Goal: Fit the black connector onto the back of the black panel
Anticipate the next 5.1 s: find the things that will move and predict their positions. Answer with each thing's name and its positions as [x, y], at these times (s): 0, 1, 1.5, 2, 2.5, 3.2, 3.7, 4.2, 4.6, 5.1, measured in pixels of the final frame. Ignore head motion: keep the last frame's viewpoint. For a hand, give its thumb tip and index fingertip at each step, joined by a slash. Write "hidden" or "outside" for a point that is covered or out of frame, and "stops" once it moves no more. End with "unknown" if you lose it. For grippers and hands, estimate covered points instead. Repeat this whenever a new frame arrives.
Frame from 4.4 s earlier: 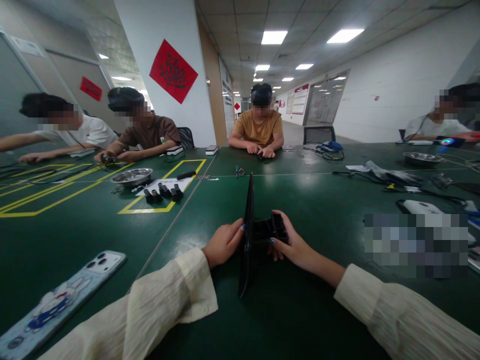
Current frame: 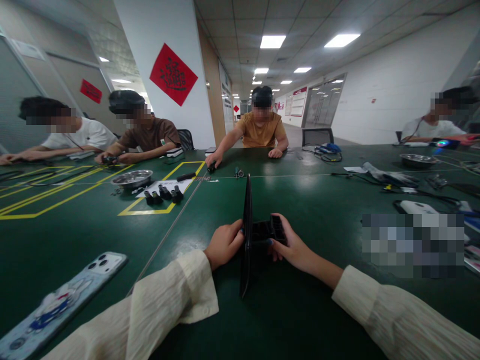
glossy black panel: [246, 235] [248, 235] [256, 235] [257, 236] [254, 237] stops
black connector block: [269, 231] [270, 231] [278, 230] [279, 230] [276, 230] stops
left hand: [244, 235]/[243, 240] [243, 231]/[244, 235] [246, 230]/[246, 234] [245, 234]/[246, 228] [245, 230]/[243, 244] [246, 227]/[239, 247] [245, 231]/[242, 247] [244, 231]/[246, 231] [245, 229]/[247, 237] [245, 228]/[246, 239]

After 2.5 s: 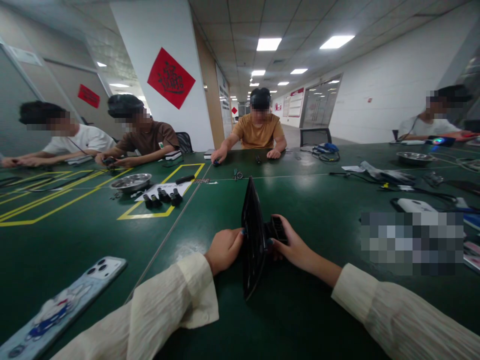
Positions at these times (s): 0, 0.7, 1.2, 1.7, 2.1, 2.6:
left hand: [245, 232]/[243, 246] [246, 229]/[239, 249] [244, 232]/[241, 248] [244, 232]/[246, 232] [245, 231]/[247, 238] [244, 230]/[246, 241]

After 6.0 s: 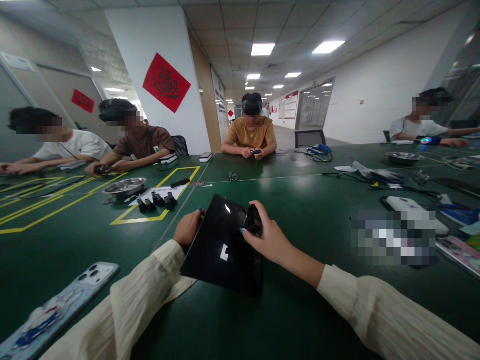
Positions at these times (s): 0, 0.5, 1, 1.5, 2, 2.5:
glossy black panel: [224, 246] [221, 255] [216, 259] [219, 258] [218, 254] [221, 251]
black connector block: [253, 220] [235, 228] [223, 231] [218, 229] stops
left hand: [200, 211]/[208, 218] [178, 210]/[183, 221] [184, 212]/[183, 224] [184, 214]/[183, 224] stops
right hand: [245, 234]/[248, 206] [229, 240]/[231, 208] [225, 251]/[234, 212] [192, 309]/[200, 265] [194, 302]/[189, 275] [188, 300]/[192, 266]

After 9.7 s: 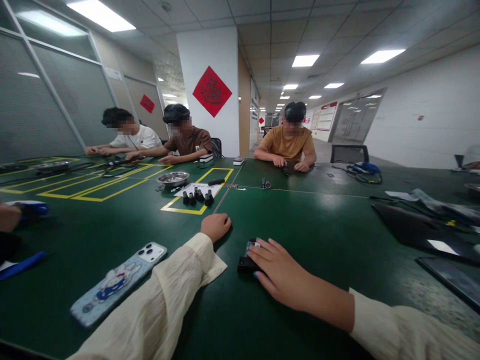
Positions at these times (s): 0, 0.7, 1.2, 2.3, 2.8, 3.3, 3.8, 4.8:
glossy black panel: [425, 232] [407, 228] [403, 224] [306, 254] [302, 278] stops
black connector block: [250, 258] [248, 269] stops
right hand: [256, 279]/[245, 256] [398, 213]/[430, 220] [390, 218]/[417, 212] [290, 261]/[298, 240] [384, 205]/[392, 204] unknown

